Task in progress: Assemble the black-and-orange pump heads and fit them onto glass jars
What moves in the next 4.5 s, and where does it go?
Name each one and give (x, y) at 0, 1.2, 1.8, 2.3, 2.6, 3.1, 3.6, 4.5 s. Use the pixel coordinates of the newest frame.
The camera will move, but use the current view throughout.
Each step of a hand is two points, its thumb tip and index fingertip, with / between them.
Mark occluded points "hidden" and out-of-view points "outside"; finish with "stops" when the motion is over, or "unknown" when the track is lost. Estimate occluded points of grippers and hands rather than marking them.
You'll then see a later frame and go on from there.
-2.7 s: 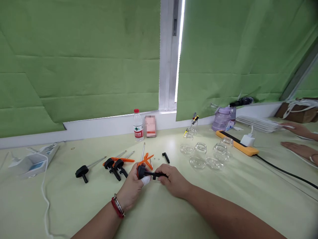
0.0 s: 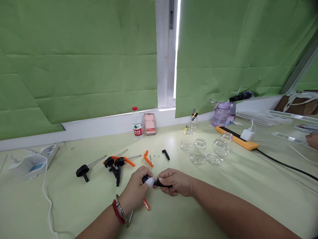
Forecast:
black pump head with orange lever and spout: (146, 180) (149, 168) (146, 170) (147, 170) (148, 171) (148, 172) (151, 185) (148, 187)
left hand: (152, 180)/(152, 182) (164, 196)/(147, 161) (162, 195)/(152, 161) (165, 198)/(154, 165) (163, 197)/(156, 165) (166, 200)/(157, 165) (162, 194)/(156, 170) (148, 171)/(155, 171)
right hand: (158, 179)/(155, 189) (156, 171)/(154, 179) (151, 178)/(153, 188) (150, 178)/(153, 188) (150, 176)/(152, 186) (150, 178)/(151, 186) (159, 163)/(160, 173) (161, 165)/(160, 166)

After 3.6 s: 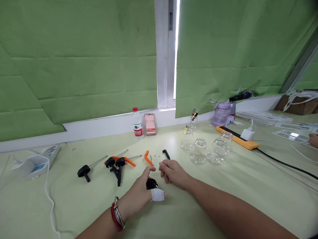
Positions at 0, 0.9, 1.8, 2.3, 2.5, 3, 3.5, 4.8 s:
tiny metal screw: (159, 156) hidden hidden (152, 173) (151, 179) hidden hidden hidden
left hand: (162, 193)/(157, 170) (148, 170)/(155, 171) (150, 171)/(156, 171) (151, 171)/(157, 175) stops
right hand: (160, 163)/(160, 172) (162, 164)/(160, 166) (159, 167)/(159, 166) (155, 177)/(152, 176) (153, 184)/(152, 180) (152, 188)/(153, 181) (151, 190)/(153, 182) (150, 192)/(152, 181)

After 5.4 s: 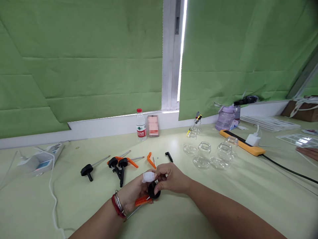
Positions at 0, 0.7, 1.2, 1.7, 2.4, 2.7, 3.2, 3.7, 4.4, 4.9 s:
left hand: (156, 175)/(161, 178) (155, 174)/(162, 177) (155, 173)/(160, 180) (155, 172)/(159, 181) (155, 172)/(159, 182) (155, 171)/(159, 181) (155, 171)/(159, 182) (154, 171)/(159, 182) (153, 170)/(158, 182) (153, 170)/(159, 184)
right hand: (154, 196)/(157, 183) (155, 194)/(159, 184) (154, 193)/(160, 183) (154, 192)/(161, 183) (153, 192)/(160, 182) (154, 192)/(161, 182) (154, 191)/(160, 182) (154, 191)/(159, 182) stops

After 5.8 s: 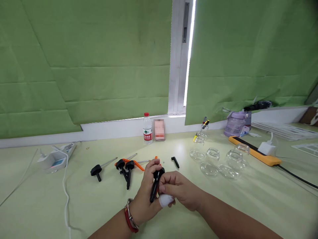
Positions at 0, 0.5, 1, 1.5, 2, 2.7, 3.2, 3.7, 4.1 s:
black pump head with orange lever and spout: (158, 175) (159, 170) (155, 159) (120, 163) (111, 168) (111, 172) stops
orange lever: (156, 158) (156, 158) (156, 158) (156, 158) (156, 158) (156, 158) (160, 166) (163, 166) (167, 162)
left hand: (170, 198)/(163, 169) (168, 197)/(167, 167) (162, 183)/(155, 167) (122, 158)/(118, 156) (114, 163)/(110, 162) (104, 162)/(104, 160) (102, 169)/(99, 167) unknown
right hand: (159, 190)/(162, 193) (161, 189)/(159, 191) (163, 176)/(158, 173) (170, 167)/(165, 161) (178, 161)/(174, 159) (163, 178)/(159, 178) (162, 180)/(161, 179) (164, 174)/(160, 174) (169, 168)/(164, 168)

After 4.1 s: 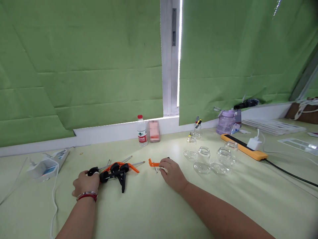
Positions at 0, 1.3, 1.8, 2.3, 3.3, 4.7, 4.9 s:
black pump head with metal tube: (93, 172) hidden (132, 169) (133, 171) (148, 178) (146, 182) (143, 178)
orange lever: (153, 164) (159, 156) (157, 160) (159, 164) (152, 172) (150, 175) (147, 172)
right hand: (163, 168)/(158, 169) (166, 158)/(169, 163) (163, 162)/(166, 162) (163, 170)/(163, 161) (164, 178)/(155, 170) (164, 181)/(153, 173) (164, 180)/(153, 173)

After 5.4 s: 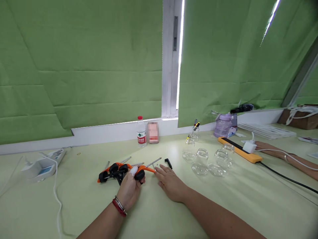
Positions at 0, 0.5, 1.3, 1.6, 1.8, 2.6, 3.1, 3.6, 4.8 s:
black pump head with metal tube: (140, 175) (141, 175) (148, 179) (150, 180) (153, 183) (160, 193) (160, 193) (159, 192) (155, 185)
orange lever: (145, 168) (146, 168) (154, 173) (155, 174) (158, 176) (165, 186) (159, 187) (158, 186) (155, 178)
small metal pin: (153, 174) (152, 180) hidden hidden hidden (162, 178) (158, 181) hidden hidden
left hand: (139, 166)/(143, 165) (140, 166)/(143, 166) (147, 169)/(154, 171) (148, 170)/(155, 172) (152, 173)/(158, 176) (160, 179)/(164, 188) (159, 177)/(164, 187) (156, 175)/(163, 186) (162, 189)/(162, 181)
right hand: (161, 182)/(153, 173) (158, 196)/(154, 199) (156, 212)/(156, 215) (155, 212)/(155, 215) (156, 199)/(149, 200) (165, 173)/(165, 172) (162, 181)/(160, 182) (162, 182)/(158, 185) (159, 191)/(152, 189)

